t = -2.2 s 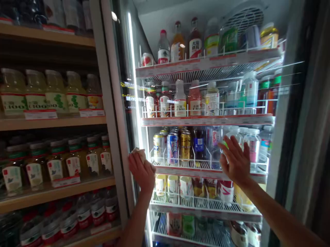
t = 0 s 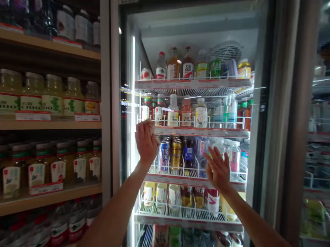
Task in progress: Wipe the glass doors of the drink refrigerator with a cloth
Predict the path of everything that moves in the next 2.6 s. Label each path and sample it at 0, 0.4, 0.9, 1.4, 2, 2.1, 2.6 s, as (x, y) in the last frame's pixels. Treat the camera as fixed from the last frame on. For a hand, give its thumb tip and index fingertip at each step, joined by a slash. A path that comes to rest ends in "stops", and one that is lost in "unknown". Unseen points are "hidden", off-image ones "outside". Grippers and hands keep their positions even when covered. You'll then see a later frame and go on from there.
small beige cloth: (149, 128) (155, 121) (169, 115) (147, 98) (184, 105) (163, 93) (195, 92)
left hand: (157, 138)/(153, 126) (160, 131)/(156, 118) (165, 120)/(165, 107) (155, 108)/(152, 96) (176, 110)/(177, 98) (167, 101)/(165, 89) (191, 99)/(190, 86)
right hand: (208, 163)/(204, 153) (217, 153)/(215, 142) (222, 138)/(225, 125) (222, 138)/(225, 125) (223, 139)/(225, 126) (223, 138)/(225, 125) (198, 117)/(195, 100)

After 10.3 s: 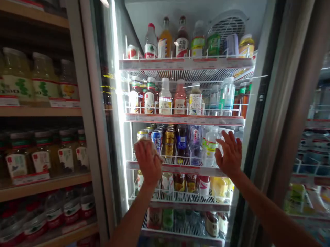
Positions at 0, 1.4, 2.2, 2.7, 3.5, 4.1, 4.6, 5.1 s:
small beige cloth: (148, 149) (163, 163) (171, 158) (163, 151) (156, 148) (148, 143) (185, 155) (182, 150)
left hand: (161, 159)/(158, 146) (160, 173)/(160, 162) (162, 166)/(165, 154) (160, 161)/(161, 148) (156, 157)/(155, 145) (157, 155)/(154, 142) (176, 161)/(183, 151) (176, 157)/(185, 148)

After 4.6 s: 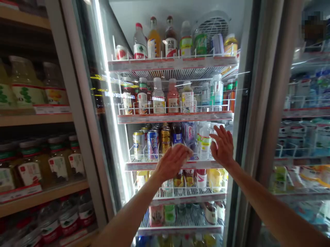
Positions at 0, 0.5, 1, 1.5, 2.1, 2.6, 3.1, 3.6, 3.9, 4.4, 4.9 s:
small beige cloth: (181, 152) (178, 147) (146, 138) (152, 143) (164, 152) (188, 137) (206, 135) (226, 144) (194, 151) (227, 135) (233, 126)
left hand: (173, 158)/(179, 148) (172, 155)/(180, 145) (160, 149)/(158, 137) (162, 154)/(160, 141) (160, 161)/(160, 149) (188, 150)/(190, 136) (164, 156)/(158, 144) stops
right hand: (212, 142)/(208, 137) (213, 142)/(208, 137) (213, 142)/(208, 136) (213, 142)/(208, 136) (213, 142)/(209, 137) (207, 145)/(202, 137) (199, 145)/(198, 135) (211, 153)/(210, 143) (198, 159)/(193, 149) (211, 145)/(213, 133) (215, 135)/(219, 122)

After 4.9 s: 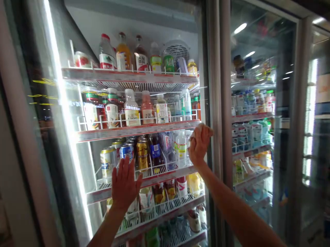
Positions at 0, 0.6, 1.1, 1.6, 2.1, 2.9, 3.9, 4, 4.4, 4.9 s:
small beige cloth: (202, 133) (174, 133) (204, 110) (190, 107) (163, 117) (157, 113) (103, 81) (70, 74) (90, 73) (130, 77)
left hand: (141, 173)/(133, 161) (140, 173)/(133, 161) (139, 171)/(134, 159) (129, 138)/(115, 123) (129, 138)/(115, 123) (137, 134)/(127, 118) (120, 92)/(116, 78) (110, 84)/(96, 68) (120, 84)/(114, 69) (148, 85)/(143, 70)
right hand: (188, 143)/(190, 131) (176, 141)/(171, 129) (190, 121)/(190, 107) (183, 117)/(181, 104) (169, 123)/(165, 108) (152, 125)/(151, 107) (187, 118)/(184, 107) stops

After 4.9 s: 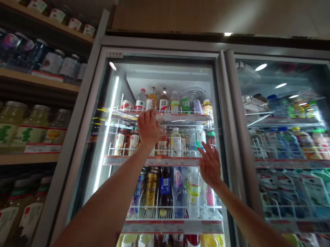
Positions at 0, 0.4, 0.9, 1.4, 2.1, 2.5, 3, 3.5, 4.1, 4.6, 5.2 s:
small beige cloth: (153, 119) (154, 119) (143, 135) (144, 146) (109, 153) (107, 160) (129, 168) (154, 186) (109, 181) (130, 181) (184, 141)
left hand: (165, 125)/(163, 114) (171, 126)/(171, 116) (159, 138)/(156, 127) (147, 155)/(149, 143) (124, 158)/(118, 145) (127, 166)/(123, 153) (137, 180)/(137, 167) (145, 194)/(152, 182) (129, 191)/(127, 179) (138, 189)/(135, 175) (153, 170)/(148, 156)
right hand: (201, 159)/(197, 148) (204, 159)/(207, 145) (204, 159)/(207, 145) (203, 158)/(202, 146) (200, 157)/(198, 148) (201, 158)/(199, 149) (201, 158)/(199, 149) (203, 165)/(200, 153) unknown

